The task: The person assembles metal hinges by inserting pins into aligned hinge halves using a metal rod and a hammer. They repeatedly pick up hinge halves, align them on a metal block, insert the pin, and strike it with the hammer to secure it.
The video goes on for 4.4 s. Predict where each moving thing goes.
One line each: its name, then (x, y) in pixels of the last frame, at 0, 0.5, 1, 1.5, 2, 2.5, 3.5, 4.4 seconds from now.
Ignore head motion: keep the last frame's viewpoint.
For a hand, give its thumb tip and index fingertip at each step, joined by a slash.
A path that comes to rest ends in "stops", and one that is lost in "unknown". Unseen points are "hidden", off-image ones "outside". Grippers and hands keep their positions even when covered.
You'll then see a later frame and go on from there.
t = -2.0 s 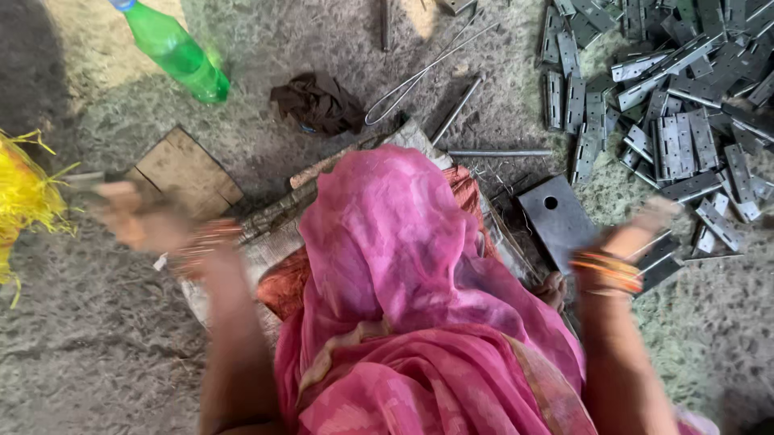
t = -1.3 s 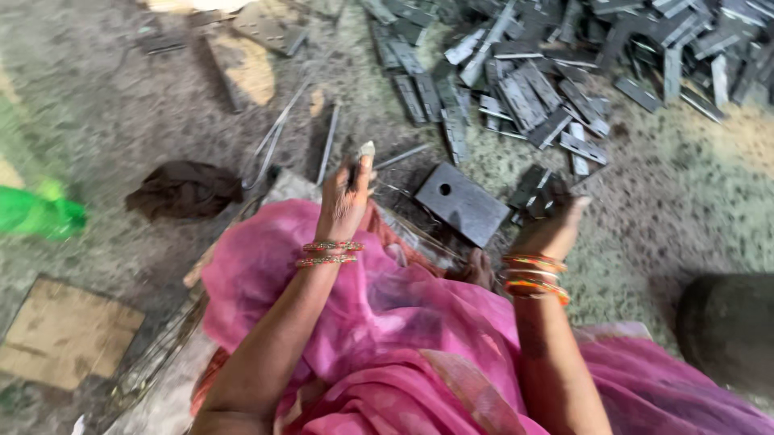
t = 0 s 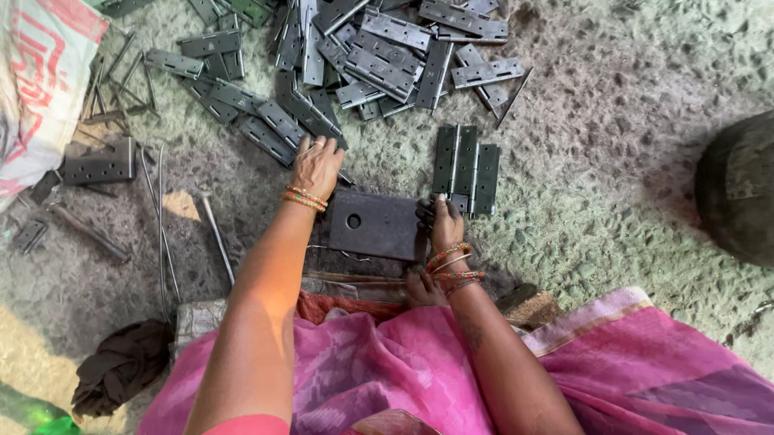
thick steel striking rod: (273, 238) (273, 238) (273, 238) (273, 238) (273, 238) (273, 238) (286, 219) (174, 265)
steel hinge: (342, 178) (348, 153) (379, 203) (391, 221) (408, 210) (412, 207) (381, 209) (373, 210)
left hand: (334, 160)/(339, 155) (349, 174)/(332, 146) (363, 222)/(367, 198) (387, 234)/(383, 212) (395, 230)/(385, 221) (399, 238)/(380, 210) (265, 250)/(259, 241) (269, 245)/(278, 237)
right hand: (442, 196)/(432, 197) (438, 193)/(428, 194) (433, 195)/(423, 198) (398, 209)/(397, 206) (415, 199)/(400, 204) (419, 201)/(410, 207) (386, 230)/(397, 218) (384, 229)/(391, 221)

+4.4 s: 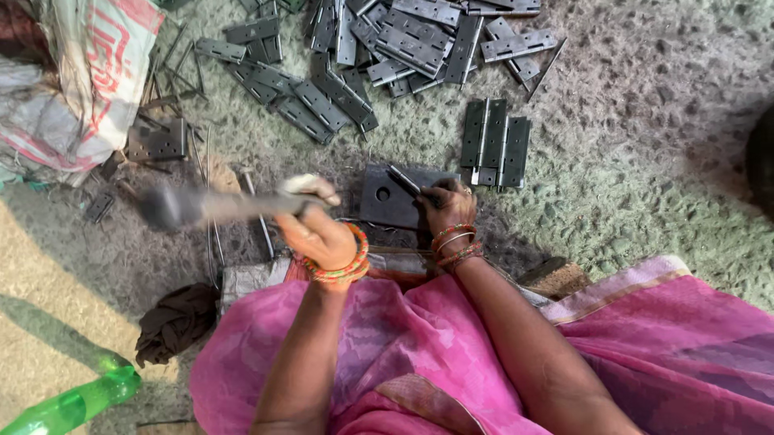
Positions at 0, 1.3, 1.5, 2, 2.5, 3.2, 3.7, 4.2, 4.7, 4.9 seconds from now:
thick steel striking rod: (230, 205) (383, 191) (321, 180) (302, 193) (303, 152) (322, 171) stops
steel hinge: (408, 182) (411, 190) (410, 193) (447, 173) (518, 134) stops
steel hinge: (321, 106) (321, 106) (321, 106) (321, 106) (321, 106) (319, 88) (350, 165) (334, 133) (405, 182) (420, 179)
left hand: (310, 204)/(318, 196) (378, 210)/(376, 223) (332, 205)/(338, 219) (336, 224)/(315, 220) (338, 162)/(322, 155) (339, 111)/(308, 89) (344, 163)/(340, 167) (346, 163)/(326, 145) (405, 195)/(393, 174) (420, 194)/(407, 167)
right hand: (419, 199)/(425, 191) (424, 214)/(432, 186) (421, 215)/(437, 181) (461, 180)/(468, 175) (518, 151)/(529, 137) (474, 149)/(477, 138) (448, 165)/(447, 156) (446, 167)/(445, 162) (418, 182)/(428, 179) (424, 170)/(427, 173)

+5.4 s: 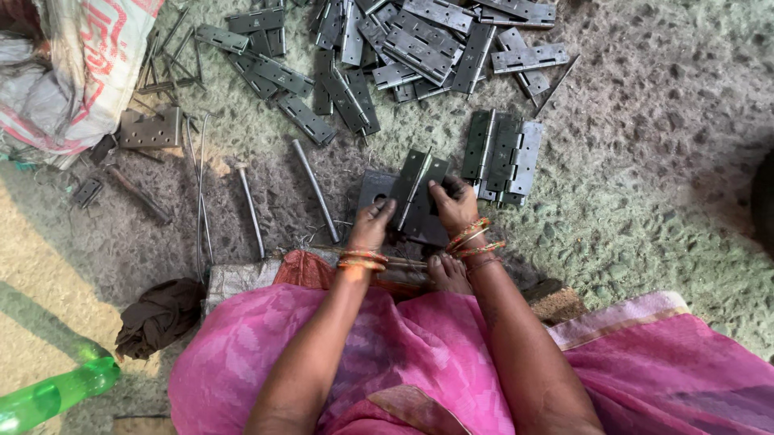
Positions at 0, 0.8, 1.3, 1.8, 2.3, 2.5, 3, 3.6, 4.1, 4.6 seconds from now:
steel hinge: (415, 193) (513, 118) stops
steel hinge: (346, 98) (346, 98) (344, 90) (354, 137) (324, 147) (392, 189) (418, 194) (427, 179) (416, 186) (509, 153)
left hand: (395, 202)/(400, 203) (354, 125)/(345, 125) (359, 107)/(326, 93) (354, 144)/(353, 137) (334, 173)/(316, 158) (375, 209)/(380, 184) (414, 210)/(403, 191) (403, 200)/(400, 195) (398, 195)/(402, 194) (375, 133)/(365, 123)
right hand: (431, 182)/(431, 182) (502, 160)/(512, 149) (476, 166)/(480, 155) (452, 168)/(452, 159) (450, 170)/(450, 162) (435, 180)/(435, 171) (421, 188)/(424, 186) (430, 181)/(428, 178) (433, 180)/(429, 175) (527, 150)/(532, 139)

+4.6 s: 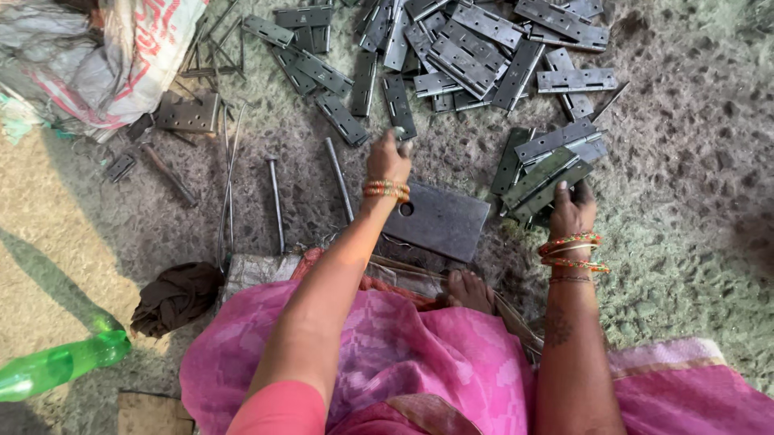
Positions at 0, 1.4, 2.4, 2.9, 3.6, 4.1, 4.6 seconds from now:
steel hinge: (399, 108) (422, 197) (443, 211) (501, 205) (509, 189) stops
steel hinge: (341, 120) (341, 120) (341, 120) (341, 120) (350, 121) (339, 118) (386, 167)
left hand: (408, 145)/(399, 133) (401, 209)/(404, 187) (425, 209)/(429, 204) (446, 203)/(444, 191) (357, 139)/(326, 137) (351, 139)/(327, 127) (370, 184)/(363, 177)
right hand: (563, 183)/(569, 172) (477, 199)/(472, 188) (464, 200)/(460, 194) (531, 175)/(536, 159) (499, 202)/(498, 191) (482, 202)/(481, 190) (453, 172)/(449, 163)

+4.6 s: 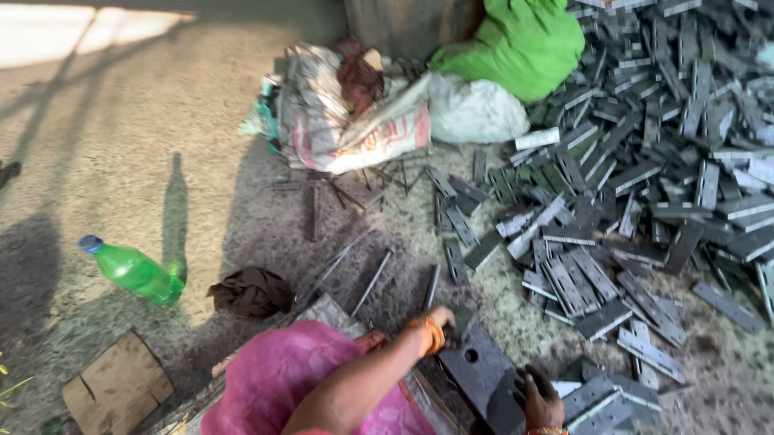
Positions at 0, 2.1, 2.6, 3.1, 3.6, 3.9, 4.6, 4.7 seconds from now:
thick steel striking rod: (432, 288) (432, 288) (432, 288) (462, 293) (463, 284) (429, 231) (508, 281) (485, 294)
steel hinge: (458, 323) hidden (560, 400) (541, 387) (527, 386) (522, 384) (508, 386) (507, 389)
left hand: (458, 325)/(453, 316) (507, 402)/(507, 370) (508, 399)/(517, 368) (458, 344)/(455, 327) (464, 307)/(454, 313) (464, 284)/(466, 281) (480, 340)/(475, 336) (479, 344)/(478, 343)
right hand: (528, 368)/(526, 359) (426, 318)/(421, 326) (544, 385)/(531, 390) (536, 380)/(541, 367) (536, 387)/(545, 387) (533, 388)/(540, 386) (531, 392)/(537, 392) (531, 392)/(537, 392)

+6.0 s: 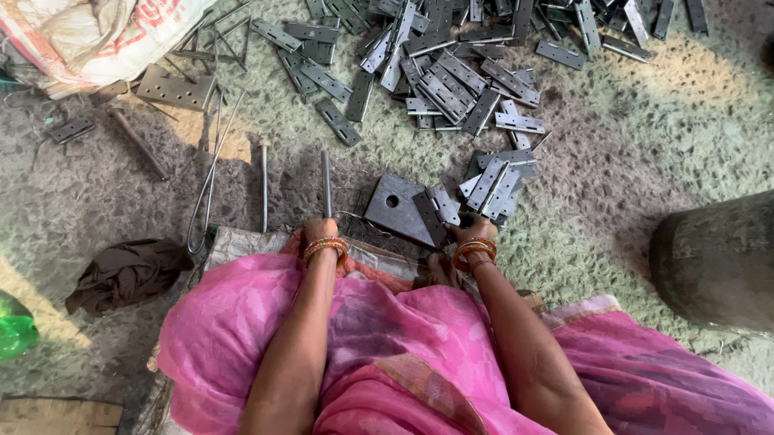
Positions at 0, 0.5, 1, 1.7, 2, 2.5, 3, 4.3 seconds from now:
thick steel striking rod: (325, 187) (408, 206) (367, 204) (408, 119) (477, 174) (361, 178) (359, 173) (315, 163)
steel hinge: (440, 208) (445, 210) (436, 196) (438, 200) (438, 197) (446, 187) outside hidden
left hand: (332, 209)/(330, 220) (382, 233)/(374, 232) (360, 231)/(345, 233) (389, 190)/(387, 188) (431, 206)/(424, 195) (348, 198)/(341, 205) (349, 193)/(327, 193) (349, 133)/(326, 122)
right hand: (447, 226)/(463, 215) (447, 227)/(464, 222) (449, 207)/(454, 197) (433, 198)/(435, 187) (429, 198)/(433, 187) (442, 183)/(449, 173) outside (476, 187)/(473, 182)

